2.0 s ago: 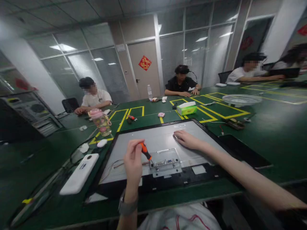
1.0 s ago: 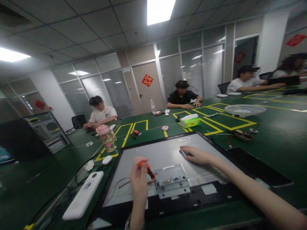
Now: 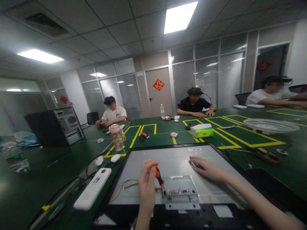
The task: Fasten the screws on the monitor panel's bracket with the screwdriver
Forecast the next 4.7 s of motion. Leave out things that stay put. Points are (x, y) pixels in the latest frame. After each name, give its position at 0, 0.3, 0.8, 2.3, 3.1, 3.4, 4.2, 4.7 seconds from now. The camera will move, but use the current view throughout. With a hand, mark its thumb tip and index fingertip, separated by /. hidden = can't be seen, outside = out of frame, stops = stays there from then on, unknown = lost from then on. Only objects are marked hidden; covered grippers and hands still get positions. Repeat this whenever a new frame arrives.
left hand: (155, 166)/(158, 165) (153, 165)/(158, 163) (155, 167)/(159, 166) (152, 165)/(156, 163) (149, 164)/(155, 162) (150, 164)/(156, 161) (151, 165)/(156, 162) (154, 166)/(157, 165)

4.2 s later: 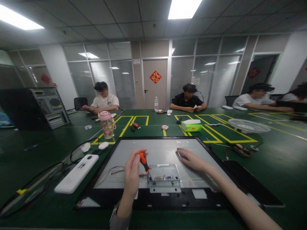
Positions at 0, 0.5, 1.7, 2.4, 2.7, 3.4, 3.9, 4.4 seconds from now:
orange and black screwdriver: (146, 167) (146, 168) (146, 168) (146, 167) (147, 167) (147, 167) (153, 165) (150, 168)
left hand: (139, 154)/(144, 152) (143, 155)/(145, 154) (142, 155)/(146, 155) (141, 154)/(145, 153) (141, 155)/(145, 155) (144, 154)/(147, 153) (151, 151)/(158, 151) (150, 154)/(153, 154)
right hand: (180, 159)/(175, 153) (179, 159)/(174, 153) (176, 160)/(174, 161) stops

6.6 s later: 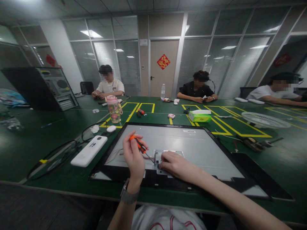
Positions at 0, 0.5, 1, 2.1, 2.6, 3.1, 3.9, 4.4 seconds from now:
orange and black screwdriver: (142, 148) (142, 149) (142, 150) (143, 150) (144, 150) (144, 150) (151, 152) (157, 153)
left hand: (134, 138)/(135, 134) (134, 138)/(136, 134) (134, 138)/(136, 134) (136, 138)/(137, 133) (137, 137)/(139, 133) (138, 138)/(140, 133) (145, 142)/(145, 137) (154, 144)/(154, 138)
right hand: (162, 166)/(160, 168) (164, 165)/(160, 169) (162, 167)/(161, 170) (162, 165)/(163, 170) (162, 166)/(164, 170) (174, 158)/(171, 160) (181, 168)/(180, 173) (181, 169)/(179, 172)

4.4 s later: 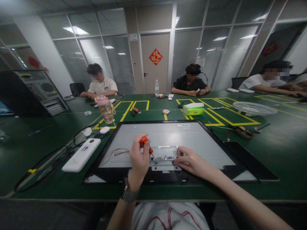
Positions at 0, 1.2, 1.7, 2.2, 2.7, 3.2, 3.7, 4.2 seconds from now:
left hand: (147, 142)/(146, 136) (150, 141)/(152, 136) (155, 137)/(163, 132) (150, 135)/(156, 131) (152, 137)/(154, 132) (146, 138)/(153, 132) (146, 137)/(150, 130) (141, 136)/(147, 132)
right hand: (176, 163)/(175, 167) (175, 163)/(174, 167) (175, 163)/(175, 167) (176, 162)/(173, 167) (180, 166)/(174, 163) (180, 167)/(177, 150) (180, 167)/(177, 150) (179, 167)/(178, 156)

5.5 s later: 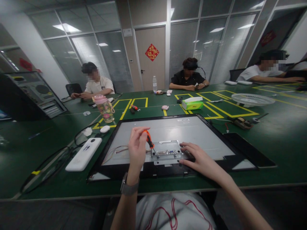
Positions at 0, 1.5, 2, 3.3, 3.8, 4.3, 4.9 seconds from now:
left hand: (146, 132)/(149, 129) (146, 132)/(155, 131) (147, 132)/(151, 132) (145, 132)/(149, 132) (144, 131)/(148, 130) (140, 131)/(146, 129) (144, 133)/(149, 131)

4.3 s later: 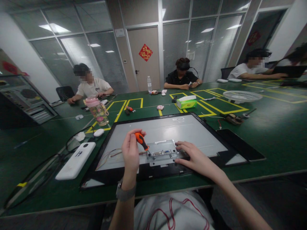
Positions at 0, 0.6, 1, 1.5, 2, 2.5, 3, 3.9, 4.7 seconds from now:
left hand: (133, 133)/(140, 131) (138, 135)/(143, 133) (145, 137)/(145, 132) (144, 136)/(144, 128) (141, 135)/(143, 128) (139, 135)/(143, 127) (139, 135)/(143, 130) (136, 135)/(142, 135) (142, 136)/(145, 137)

